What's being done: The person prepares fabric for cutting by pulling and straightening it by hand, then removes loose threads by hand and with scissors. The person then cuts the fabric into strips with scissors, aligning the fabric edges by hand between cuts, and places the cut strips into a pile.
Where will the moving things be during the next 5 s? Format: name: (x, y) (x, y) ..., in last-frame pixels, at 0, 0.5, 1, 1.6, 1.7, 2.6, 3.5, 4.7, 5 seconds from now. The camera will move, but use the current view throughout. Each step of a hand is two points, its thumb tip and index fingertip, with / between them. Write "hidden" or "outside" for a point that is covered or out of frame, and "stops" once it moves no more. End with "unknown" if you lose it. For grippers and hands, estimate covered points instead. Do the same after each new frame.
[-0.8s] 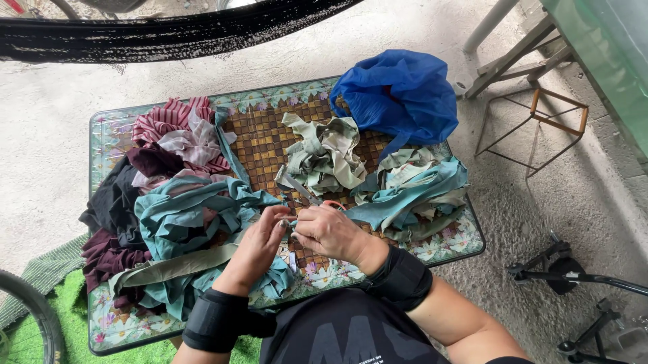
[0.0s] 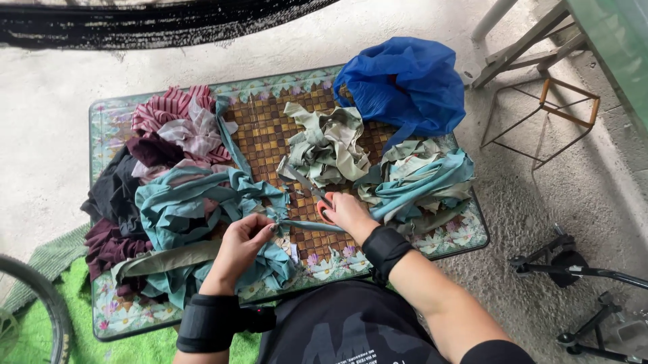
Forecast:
orange-handled scissors: (317, 196) (319, 189) (352, 229) (335, 230) (336, 231) (320, 193) (326, 188) (332, 226) (327, 197)
teal fabric strip: (316, 226) (328, 231) (350, 193) (354, 201) (355, 201) (391, 198) (386, 201) (362, 198) (311, 214)
grey-green fabric strip: (170, 259) (175, 255) (171, 255) (176, 255) (177, 254) (183, 254) (182, 255) (177, 253) (175, 253)
left hand: (274, 228)/(274, 228) (284, 221)/(283, 224) (274, 203)/(274, 198) (287, 206)/(287, 202) (287, 206)/(287, 202) (295, 206)/(296, 211) (300, 209)/(304, 203) (282, 199)/(279, 193) (279, 219)/(281, 209)
right hand: (324, 205)/(331, 201) (324, 201)/(329, 190) (343, 234)/(345, 227) (332, 245)/(336, 234) (332, 246)/(336, 234) (307, 214)/(312, 201) (317, 203)/(318, 196) (329, 233)/(335, 232) (325, 204)/(328, 212)

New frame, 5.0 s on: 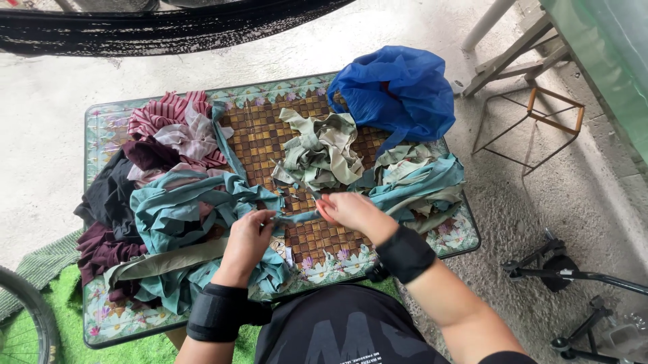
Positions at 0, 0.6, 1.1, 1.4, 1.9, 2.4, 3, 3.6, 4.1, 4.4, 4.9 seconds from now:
orange-handled scissors: (319, 200) (295, 184) stops
teal fabric strip: (302, 216) (369, 206) (468, 157) (422, 172) (417, 167) stops
grey-green fabric strip: (167, 260) (158, 267) (349, 180) (330, 190) (318, 181) (352, 208) (358, 210) (372, 208) (373, 210) (370, 205) (394, 193)
large teal fabric piece: (187, 209) (187, 209) (187, 209) (187, 209) (187, 209) (187, 209) (187, 209) (188, 210) (179, 199) (185, 205) (192, 193)
left hand: (272, 224)/(273, 213) (280, 230)/(274, 217) (199, 222)/(197, 212) (230, 217)/(228, 206) (266, 212)/(256, 208) (261, 243)/(260, 240) (271, 219)/(273, 214) (267, 212)/(270, 204) (236, 183)/(237, 180) (216, 194)/(218, 193) (235, 184)/(227, 183)
right hand: (316, 207)/(320, 215) (279, 222)/(266, 209) (556, 131)/(551, 123) (451, 149)/(457, 134) (370, 149)/(368, 142) (444, 156)/(449, 153) (324, 196)/(323, 187) (330, 222)/(333, 218) (337, 227)/(338, 224) (328, 218)/(327, 213) (295, 214)/(292, 189)

